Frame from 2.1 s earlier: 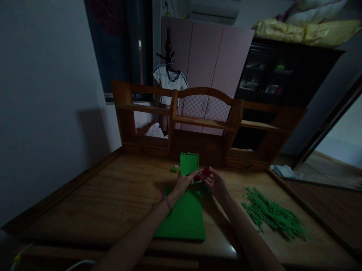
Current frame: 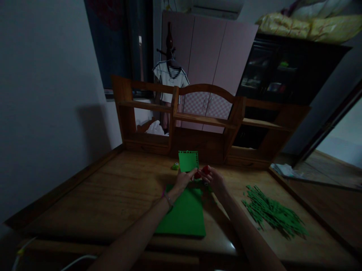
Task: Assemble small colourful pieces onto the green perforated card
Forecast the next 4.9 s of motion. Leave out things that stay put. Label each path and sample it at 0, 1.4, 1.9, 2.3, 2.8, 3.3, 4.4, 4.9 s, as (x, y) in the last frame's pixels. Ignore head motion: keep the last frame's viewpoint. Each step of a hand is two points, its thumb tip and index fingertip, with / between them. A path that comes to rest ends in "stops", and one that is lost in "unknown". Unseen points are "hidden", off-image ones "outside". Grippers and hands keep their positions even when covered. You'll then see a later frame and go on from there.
left hand: (197, 168)/(193, 179) (197, 168)/(195, 177) (198, 169)/(196, 176) (197, 168)/(196, 177) (197, 169)/(197, 172) (197, 167)/(195, 174) (198, 167)/(199, 175) (198, 168)/(198, 176)

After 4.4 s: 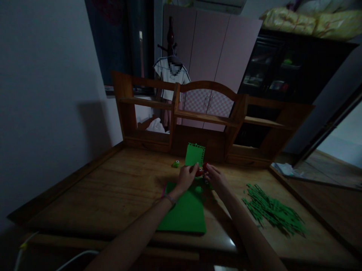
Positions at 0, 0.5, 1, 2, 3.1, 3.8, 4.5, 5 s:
green perforated card: (195, 155) (195, 155) (198, 157) (198, 158) (200, 159) stops
right hand: (208, 167)/(206, 167) (208, 166)/(205, 167) (207, 167)/(204, 168) (203, 172)/(201, 170) stops

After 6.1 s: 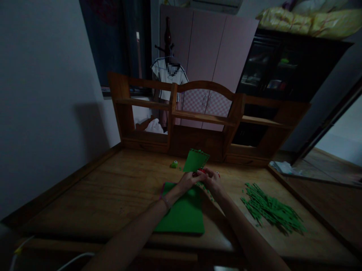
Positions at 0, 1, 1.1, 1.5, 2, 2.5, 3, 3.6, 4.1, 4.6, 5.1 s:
green perforated card: (195, 160) (193, 160) (193, 160) (193, 160) (193, 161) (193, 163) (192, 162) (192, 162) (192, 161) (188, 161) (188, 161)
left hand: (207, 176)/(206, 177) (198, 165)/(203, 167) (198, 165)/(203, 167) (199, 166)/(203, 167) (199, 166)/(204, 166) (200, 167)/(204, 166) (199, 166)/(203, 167) (199, 166)/(201, 167) stops

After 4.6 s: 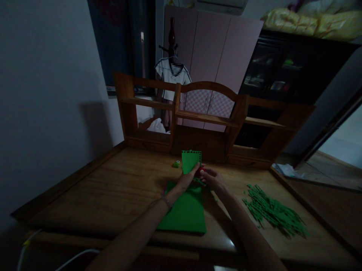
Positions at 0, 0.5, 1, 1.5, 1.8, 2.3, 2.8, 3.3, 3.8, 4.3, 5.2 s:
green perforated card: (191, 161) (190, 161) (192, 161) (191, 161) (193, 160) (193, 160) (193, 160) (190, 159) (184, 160) (182, 165) (179, 174)
left hand: (199, 164)/(203, 166) (200, 165)/(202, 166) (200, 165)/(203, 166) (199, 165)/(201, 166) (201, 168)/(201, 169) (200, 168)/(200, 168) (201, 168)/(200, 166) (199, 166)/(199, 167) (193, 163)/(195, 165) (197, 165)/(198, 179) (200, 168)/(202, 167)
right hand: (202, 173)/(202, 169) (203, 173)/(203, 169) (202, 174)/(201, 170) (202, 174)/(201, 170) (200, 177)/(199, 169) (200, 175)/(198, 172) (200, 176)/(198, 173) (197, 178)/(195, 177) (200, 176)/(204, 164) (203, 174)/(205, 162) (209, 173)/(204, 161)

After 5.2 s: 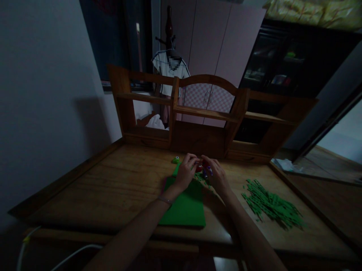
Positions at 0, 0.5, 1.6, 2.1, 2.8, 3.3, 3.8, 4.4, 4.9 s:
green perforated card: (178, 170) (178, 170) (178, 170) (178, 170) (178, 170) (190, 173) (191, 172) (191, 172) (194, 167)
small red craft punch: (201, 163) (200, 164) (201, 164) (201, 165) (214, 161) stops
left hand: (199, 163)/(201, 162) (199, 165)/(201, 164) (195, 164)/(199, 162) (196, 161)/(197, 161) (198, 164)/(199, 165) (188, 164)/(189, 159) (187, 171)/(192, 162) (189, 165)/(191, 164) (188, 156)/(188, 156)
right hand: (208, 168)/(203, 157) (207, 169)/(201, 157) (207, 170)/(200, 159) (204, 171)/(201, 159) (212, 163)/(214, 159) (211, 163)/(212, 161) (210, 163)/(211, 161) (210, 163)/(211, 161) (219, 157)/(212, 159)

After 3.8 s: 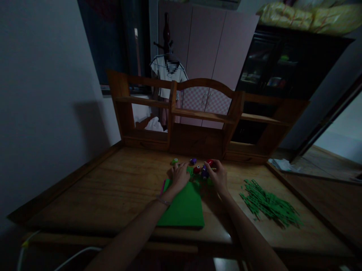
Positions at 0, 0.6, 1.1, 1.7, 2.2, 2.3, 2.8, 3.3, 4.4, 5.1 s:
green perforated card: (189, 173) (189, 174) (192, 168) (191, 163) (199, 151) (198, 151) (188, 153) (192, 155) (197, 157) (198, 158)
small red craft punch: (210, 163) (211, 163) (212, 162) (210, 164) (216, 159) (215, 159) (207, 162) (203, 163) stops
left hand: (186, 173)/(190, 163) (187, 166)/(189, 165) (186, 158)/(186, 158) (176, 149)/(178, 149) (194, 159)/(195, 152) (198, 162)/(199, 158) (194, 159)/(194, 163) (195, 162)/(194, 166) (197, 165)/(196, 164) (198, 165)/(197, 164)
right hand: (208, 164)/(209, 162) (208, 164)/(209, 162) (216, 158)/(210, 161) (214, 159)/(211, 161) (222, 157)/(216, 158) (222, 157)/(216, 158) (211, 161)/(207, 161) (203, 166)/(203, 162) stops

